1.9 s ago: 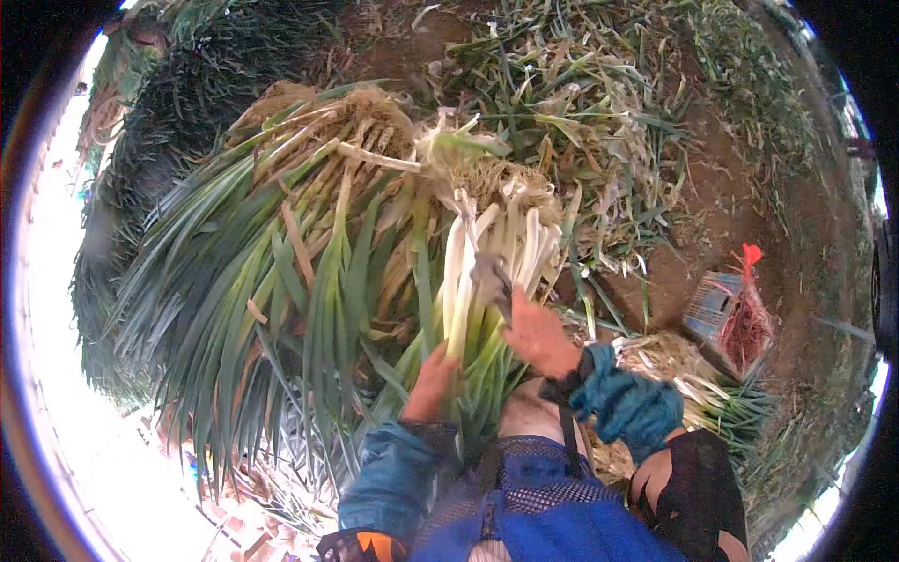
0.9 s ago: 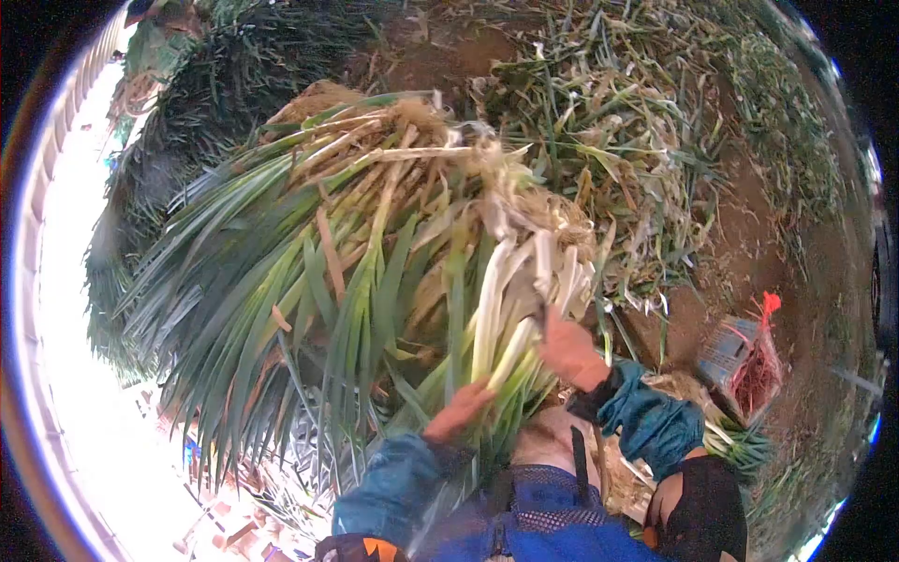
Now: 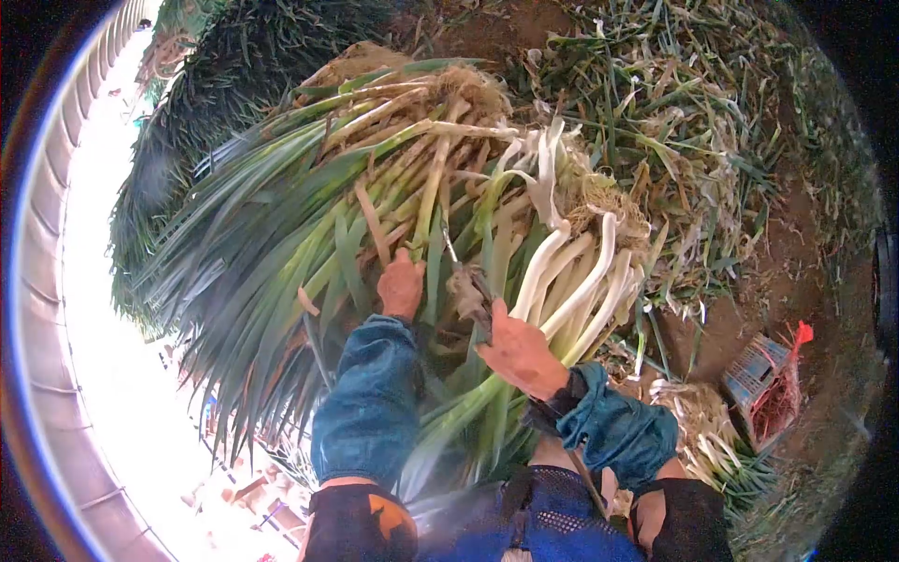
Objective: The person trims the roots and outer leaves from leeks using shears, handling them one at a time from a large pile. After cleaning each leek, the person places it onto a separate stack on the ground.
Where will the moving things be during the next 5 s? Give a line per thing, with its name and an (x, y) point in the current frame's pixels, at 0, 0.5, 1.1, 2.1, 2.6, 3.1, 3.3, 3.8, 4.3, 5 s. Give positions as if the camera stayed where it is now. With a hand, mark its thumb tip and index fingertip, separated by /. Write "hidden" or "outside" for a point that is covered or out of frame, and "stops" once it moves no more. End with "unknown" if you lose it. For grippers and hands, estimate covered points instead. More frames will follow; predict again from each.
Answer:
metal trimming tool with thin tip: (471, 294) (467, 356) (470, 350) (589, 348) (472, 388) (501, 376) (496, 386) (472, 381) (464, 368) (440, 341)
leek: (417, 253) (431, 316) (436, 396) (506, 403) (506, 403) hidden hidden hidden hidden hidden
leek: hidden hidden hidden (309, 257) (385, 298) (420, 312) (436, 322) (428, 351) (429, 398) (429, 432)
leek: hidden hidden hidden hidden (414, 297) (440, 325) stops
left hand: (421, 265)/(405, 261) (438, 342)/(418, 332) (445, 425)/(434, 411) (360, 310)/(327, 284) (383, 393)/(379, 384) (427, 336)/(412, 329) (440, 340)/(423, 329) (435, 376)/(417, 368) (439, 427)/(423, 413) (438, 459)/(429, 441)
right hand: (482, 351)/(502, 306) (481, 410)/(499, 374) (488, 386)/(501, 352) (577, 397)/(608, 365) (487, 443)/(508, 399) (509, 425)/(528, 382) (504, 438)/(523, 394) (488, 437)/(503, 396) (480, 413)/(499, 370) (468, 384)/(479, 361)

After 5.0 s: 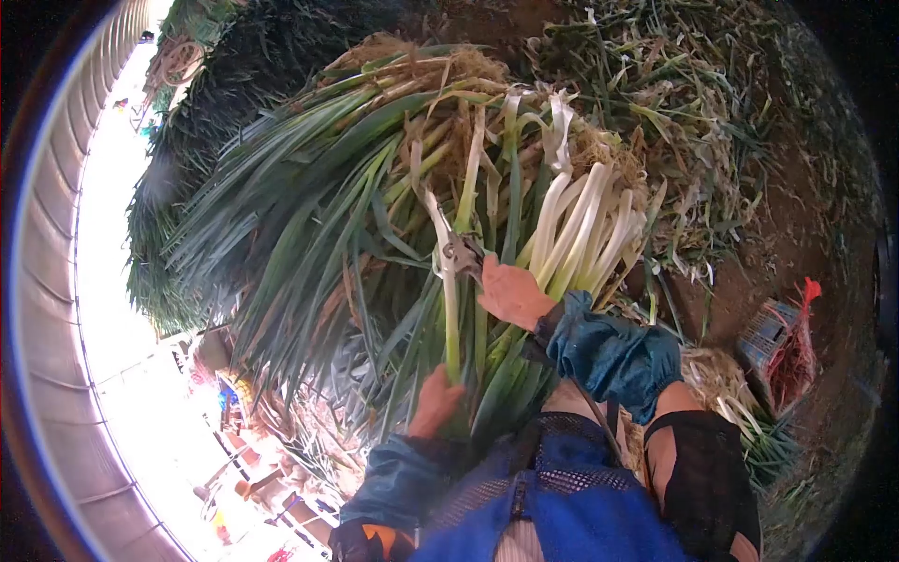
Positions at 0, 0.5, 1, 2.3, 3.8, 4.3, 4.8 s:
metal trimming tool with thin tip: (462, 256) (477, 290) (506, 292) (539, 311) (547, 242) (549, 324) (549, 233)
leek: (452, 358) (447, 361) (475, 300) (468, 280) (515, 313) (495, 264) (515, 284)
leek: (464, 222) (464, 222) (464, 222) (464, 222) (523, 318) (505, 262) (530, 283)
left hand: (461, 387)/(451, 372) (456, 385)/(445, 361) (483, 327)/(471, 308) (422, 229)/(413, 225) (517, 353)/(501, 330) (502, 285)/(493, 263) (512, 307)/(501, 281)
right hand: (489, 296)/(499, 274) (500, 330)/(507, 291) (533, 338)/(546, 298) (556, 365)/(567, 320) (561, 285)/(575, 260) (567, 372)/(583, 337) (564, 273)/(578, 250)

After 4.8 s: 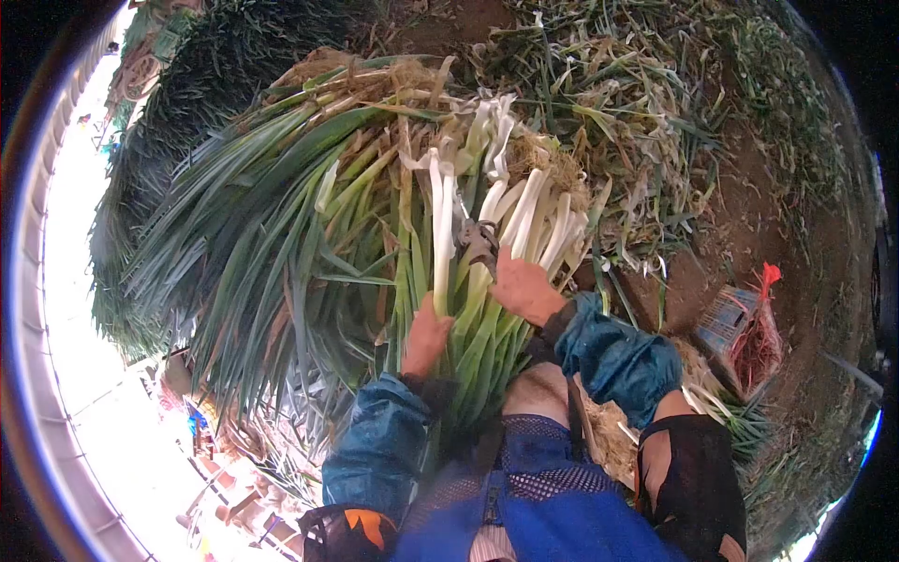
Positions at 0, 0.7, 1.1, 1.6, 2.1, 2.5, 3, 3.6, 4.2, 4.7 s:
metal trimming tool with thin tip: (479, 243) (439, 295) (448, 267) (458, 283) (459, 314) (487, 275) (489, 252) (532, 227) (450, 261) (422, 287)
leek: (438, 299) (465, 300) (435, 294) (435, 294) (435, 294) hidden hidden hidden hidden hidden
leek: (444, 299) (468, 293) (429, 294) (429, 294) (429, 294) hidden hidden hidden hidden hidden
leek: (405, 239) (405, 239) (405, 239) (394, 245) (403, 299) (430, 324) (432, 316) (453, 310) (391, 307) (391, 307)
leek: hidden hidden hidden hidden hidden hidden (339, 199) (339, 199) (332, 207) (366, 240)
left hand: (448, 318)/(436, 293) (474, 350)/(466, 341) (401, 244)/(397, 237) (407, 258)/(395, 249) (426, 321)/(417, 322) (454, 340)/(441, 333) (456, 335)/(437, 317) (478, 352)/(458, 332) (323, 225)/(321, 216) (366, 256)/(355, 247)
right hand: (496, 282)/(510, 257) (464, 324)/(476, 299) (464, 310)/(475, 287) (473, 336)/(485, 292) (485, 361)/(499, 330) (501, 322)/(515, 286) (506, 288)/(517, 262) (533, 254)/(548, 232) (464, 312)/(476, 270) (438, 337)/(450, 303)

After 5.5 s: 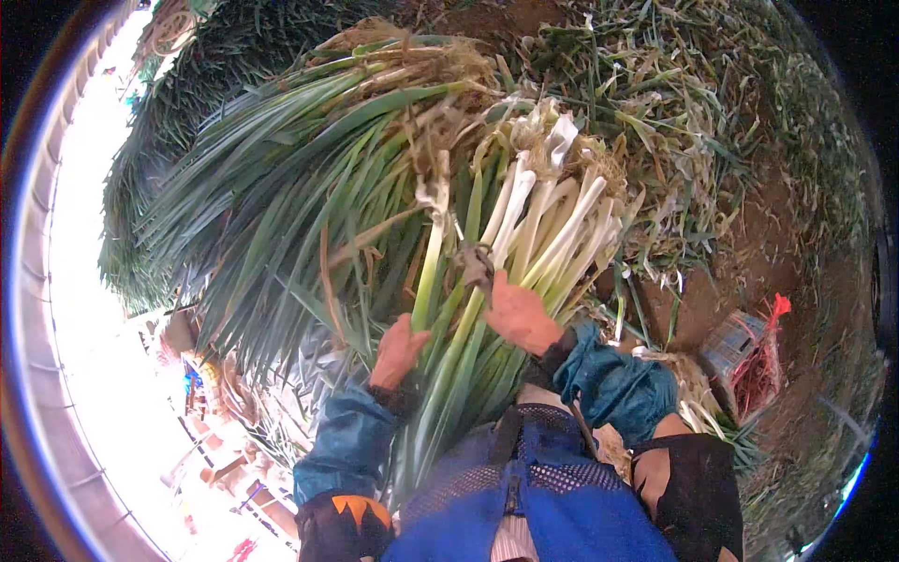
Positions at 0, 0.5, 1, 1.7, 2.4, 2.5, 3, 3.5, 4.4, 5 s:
metal trimming tool with thin tip: (476, 267) (460, 265) (472, 261) (534, 251) (490, 261) (454, 281) (475, 255) (482, 260) (467, 304) (460, 286)
leek: (420, 312) (427, 347) (424, 336) (461, 336) (457, 284) hidden hidden hidden hidden hidden
leek: hidden hidden hidden hidden (393, 171) (399, 182) (423, 190) (423, 190) (424, 263) (407, 279)
leek: hidden hidden hidden hidden (371, 174) (376, 186) (393, 198) (392, 178) (402, 235) (402, 235)
leek: hidden hidden hidden hidden (328, 196) (330, 214) (346, 217) stops
left hand: (426, 335)/(413, 325) (433, 370)/(428, 364) (430, 367)/(428, 349) (485, 377)/(472, 345) (348, 266)/(345, 260) (362, 295)/(359, 292) (399, 333)/(387, 327) (389, 192)/(384, 192) (432, 275)/(420, 269) (420, 302)/(408, 287)
right hand: (488, 310)/(503, 285) (484, 300)/(489, 280) (490, 299)/(502, 282) (545, 297)/(563, 263) (499, 320)/(517, 281) (474, 336)/(491, 294) (483, 302)/(501, 270) (489, 313)/(508, 273) (480, 350)/(497, 318) (478, 336)/(493, 307)

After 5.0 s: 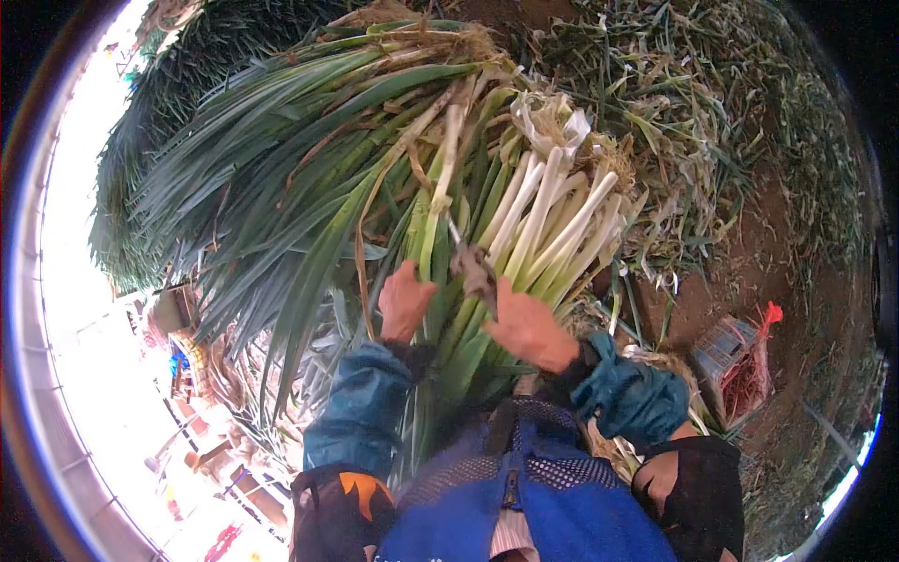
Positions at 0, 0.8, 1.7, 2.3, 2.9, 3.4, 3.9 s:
metal trimming tool with thin tip: (473, 271) (451, 234) (455, 214) (515, 241) (482, 256) (473, 299) (464, 271)
leek: (426, 260) (409, 298) (428, 330) (498, 260) stops
leek: (417, 218) (417, 218) (417, 218) (426, 188) (425, 240) (421, 304) (415, 296)
left hand: (427, 286)/(415, 270) (418, 329)/(413, 308) (430, 354)/(417, 333) (429, 200)/(417, 191) (429, 269)/(409, 254) (424, 327)/(404, 312) (426, 307)/(421, 310)
right hand: (490, 324)/(506, 294) (465, 286)/(482, 246) (467, 262)/(484, 229) (518, 291)/(535, 265) (490, 310)/(505, 272) (490, 346)/(505, 306) (486, 322)/(499, 290)

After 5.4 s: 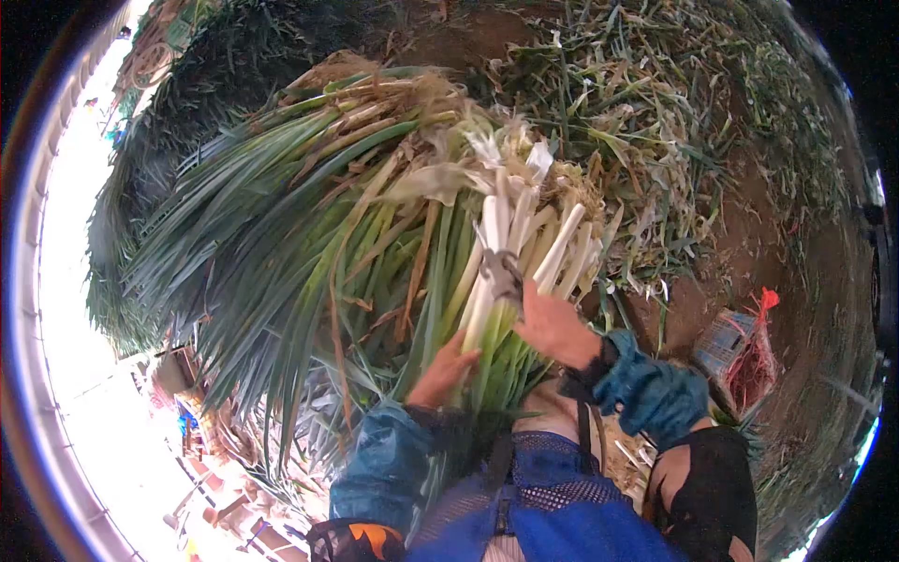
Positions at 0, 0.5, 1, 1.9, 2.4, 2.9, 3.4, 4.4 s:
metal trimming tool with thin tip: (503, 275) (498, 298) (443, 325) (445, 374) (448, 331) (433, 312) (428, 323) (498, 303)
leek: (471, 341) (405, 348) (405, 348) (405, 348) (405, 348) (405, 348) (405, 348) hidden
leek: (351, 218) (337, 237) (377, 262) (399, 320) (403, 319) (390, 306) (393, 374) (460, 355)
left hand: (481, 354)/(475, 330) (336, 243)/(329, 236) (387, 277)/(367, 266) (392, 326)/(411, 334) (396, 322)/(410, 329) (401, 311)/(393, 306) (407, 386)/(402, 378) (449, 373)/(449, 361)
right hand: (514, 319)/(530, 295) (509, 346)/(526, 305) (460, 380)/(471, 334) (468, 416)/(481, 384) (465, 374)/(480, 348) (452, 357)/(463, 330) (447, 364)/(457, 323) (503, 351)/(525, 314)

